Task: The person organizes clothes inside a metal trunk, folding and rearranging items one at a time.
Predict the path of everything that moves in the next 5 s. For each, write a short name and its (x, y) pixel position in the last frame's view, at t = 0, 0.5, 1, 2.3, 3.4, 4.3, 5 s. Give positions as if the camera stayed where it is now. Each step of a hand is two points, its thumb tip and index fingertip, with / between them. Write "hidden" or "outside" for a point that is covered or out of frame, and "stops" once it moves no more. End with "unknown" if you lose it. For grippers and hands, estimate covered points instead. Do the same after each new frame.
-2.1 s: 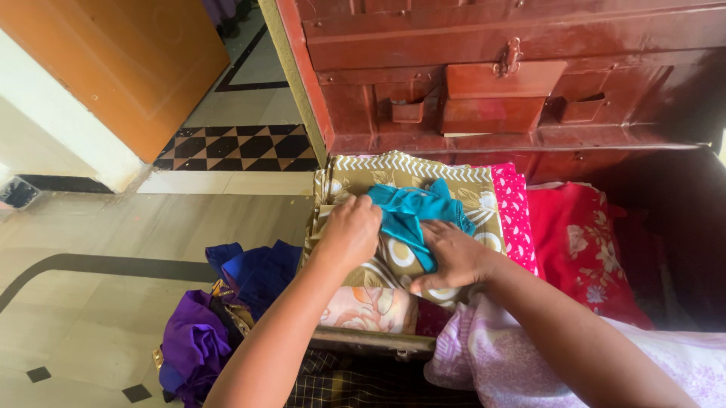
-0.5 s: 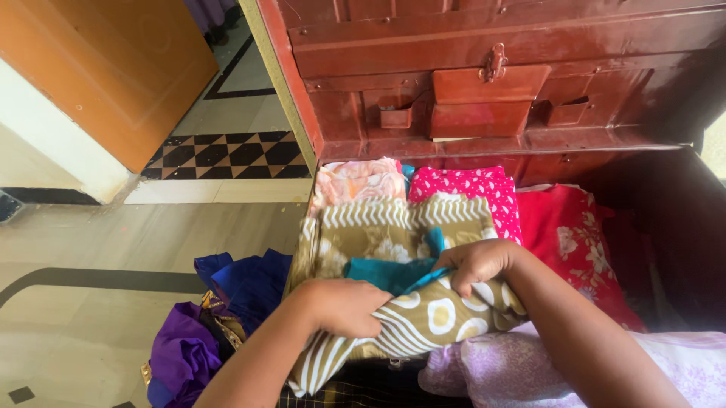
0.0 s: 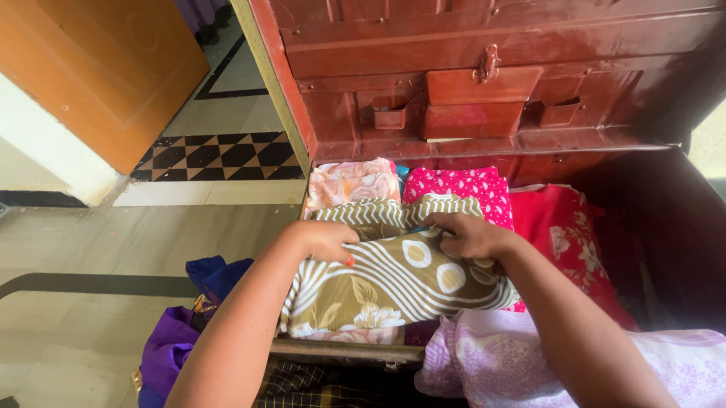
olive and white patterned cloth: (397, 270) (401, 245) (396, 244) (395, 247) (397, 247) (403, 255) (437, 230)
left hand: (352, 266)/(356, 255) (353, 202)/(358, 197) (354, 200)/(353, 188) (388, 212)/(381, 193) (389, 221)/(379, 189) (402, 236)/(391, 207) (359, 180)/(355, 167)
right hand: (446, 246)/(421, 227) (442, 206)/(441, 194) (400, 247)/(389, 216) (447, 210)/(444, 195) (448, 233)/(441, 216) (427, 245)/(429, 186) (461, 193)/(461, 196)

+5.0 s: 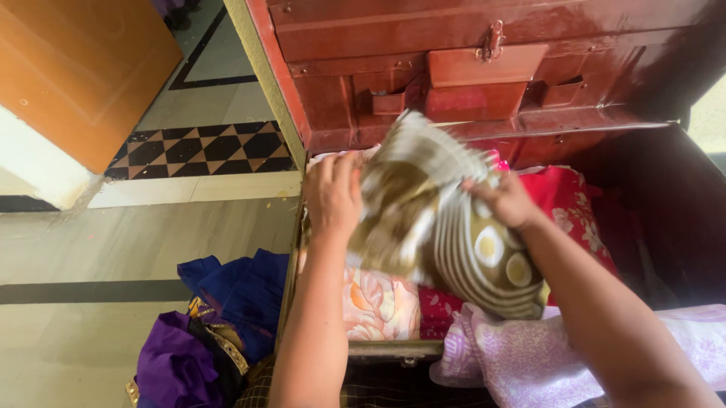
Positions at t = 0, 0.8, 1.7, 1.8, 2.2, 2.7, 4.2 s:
olive and white patterned cloth: (442, 221) (530, 150) (412, 251) (410, 249) (421, 260) (423, 259) (424, 238)
left hand: (362, 173)/(358, 158) (384, 182)/(398, 194) (355, 184)/(382, 185) (360, 191)/(380, 187) (353, 202)/(361, 199) (396, 260)/(405, 208) (347, 173)/(327, 169)
right hand: (468, 182)/(466, 185) (594, 121)/(561, 119) (416, 299)/(415, 268) (419, 304)/(417, 271) (430, 283)/(434, 251) (419, 255)/(431, 242) (444, 209)/(444, 188)

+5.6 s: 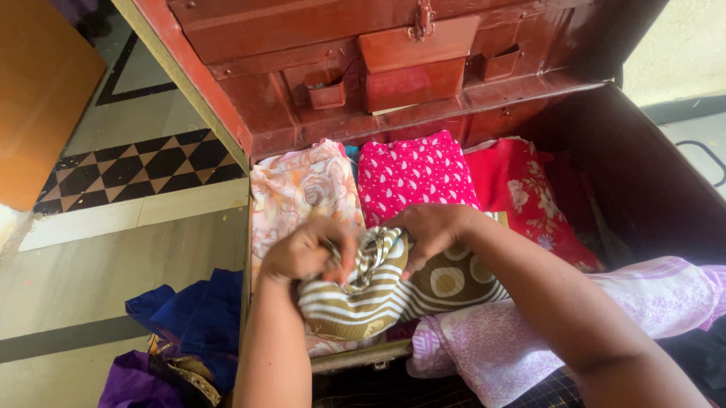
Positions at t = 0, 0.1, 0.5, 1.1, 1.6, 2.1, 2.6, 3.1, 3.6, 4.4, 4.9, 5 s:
olive and white patterned cloth: (403, 275) (391, 253) (558, 137) (638, 104) (568, 186) (570, 183) (570, 182) (572, 202) stops
royal blue satin blouse: (195, 317) (195, 317) (195, 317) (195, 317) (195, 317) (195, 317) (195, 317) (195, 317) (195, 317) (195, 317) (211, 313) (200, 307)
left hand: (330, 259)/(343, 262) (305, 204)/(309, 197) (338, 202)/(333, 185) (339, 203)/(337, 183) (339, 203)/(337, 182) (337, 202)/(336, 183) (342, 210)/(314, 181) (345, 225)/(314, 199) (342, 229)/(312, 206) (185, 266)/(185, 255) (207, 317)/(200, 317) (193, 304)/(186, 305)
right hand: (411, 282)/(378, 245) (410, 251)/(393, 222) (567, 119)/(569, 113) (597, 119)/(633, 80) (583, 190)/(582, 177) (561, 206)/(558, 194) (558, 210)/(555, 205) (524, 223)/(522, 217) (510, 296)/(482, 282) (493, 268)/(501, 266) stops

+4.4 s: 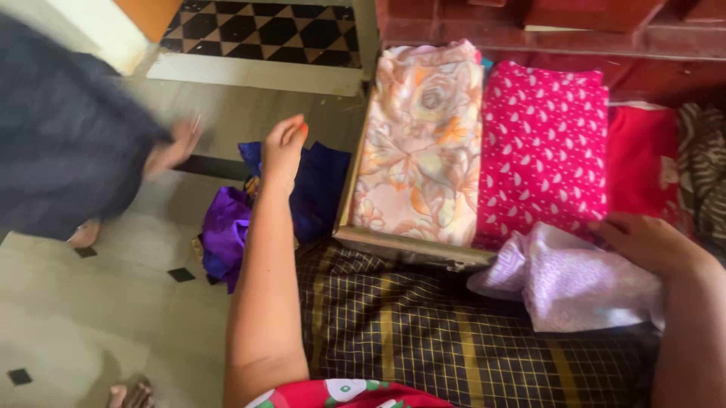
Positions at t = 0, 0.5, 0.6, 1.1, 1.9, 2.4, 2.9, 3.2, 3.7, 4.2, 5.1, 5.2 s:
royal blue satin blouse: (309, 181) (308, 177) (303, 168) (390, 35) (502, 183) (499, 176) (498, 181) (504, 178) (503, 181) (510, 161) (502, 175) (504, 169)
left hand: (304, 125)/(301, 117) (301, 181)/(296, 179) (295, 164)/(289, 164) (405, 120)/(393, 124) (438, 145)/(433, 141) (490, 142)/(474, 125) (472, 124)/(477, 122) (470, 129)/(482, 110) (482, 107)/(486, 102) (473, 104)/(487, 77) (459, 103)/(474, 91) (455, 103)/(470, 76)
right hand: (593, 227)/(600, 229) (595, 225)/(603, 229) (594, 225)/(602, 229) (591, 231)/(596, 232) (507, 146)/(510, 126) (554, 117)/(563, 122) (567, 101)/(579, 94) (575, 110)/(576, 92) (581, 95)/(581, 88) (598, 93)/(607, 66) (580, 95)/(583, 92) (583, 94)/(582, 90)

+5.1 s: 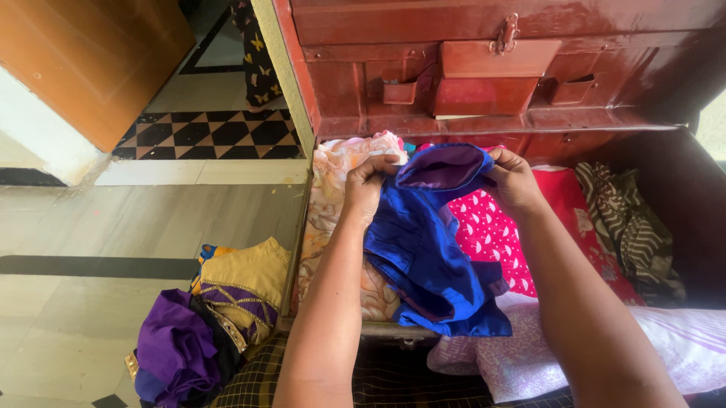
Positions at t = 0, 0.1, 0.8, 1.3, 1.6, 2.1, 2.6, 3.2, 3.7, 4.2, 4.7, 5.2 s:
royal blue satin blouse: (431, 238) (431, 232) (431, 230) (430, 247) (434, 247) (433, 229) (433, 229) (433, 226) (433, 226) (434, 227) (438, 227) (440, 225)
left hand: (384, 178)/(394, 167) (380, 178)/(388, 155) (402, 169)/(401, 170) (402, 169)/(384, 194) (400, 175)/(421, 171) (362, 158)/(399, 140) (349, 155)/(387, 136) (345, 155)/(388, 137) (352, 154)/(390, 138) (352, 156)/(394, 140) (398, 174)/(404, 152) (403, 181)/(403, 177)
right hand: (482, 163)/(483, 160) (483, 162)/(481, 159) (487, 158)/(478, 157) (456, 184)/(449, 183) (461, 178)/(453, 176) (481, 162)/(477, 162) (507, 142)/(491, 164) (475, 178)/(472, 127) (476, 178)/(474, 130) (497, 149)/(483, 146) (511, 140)/(494, 134) (519, 136)/(501, 126)

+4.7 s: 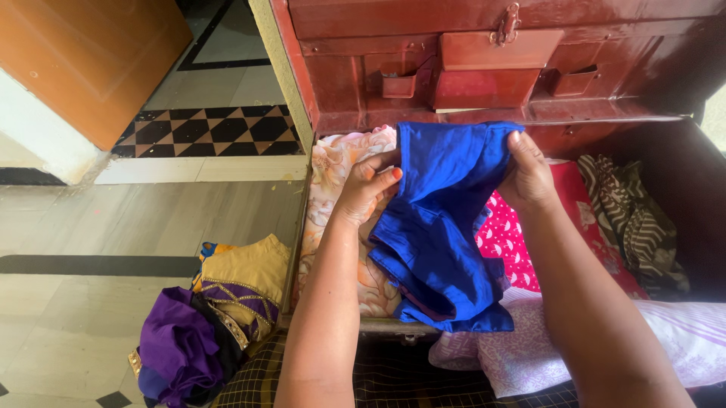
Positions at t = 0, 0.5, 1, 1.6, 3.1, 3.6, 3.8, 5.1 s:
left hand: (397, 170)/(404, 148) (403, 177)/(403, 173) (401, 175)/(402, 171) (392, 163)/(394, 159) (386, 160)/(386, 154) (387, 159)/(391, 154) (390, 165)/(397, 140) (363, 147)/(388, 137)
right hand: (512, 135)/(495, 129) (520, 131)/(502, 120) (520, 131)/(504, 121) (510, 136)/(496, 122) (488, 158)/(483, 120) (483, 164)/(483, 118) (484, 168)/(481, 121) (479, 175)/(472, 122)

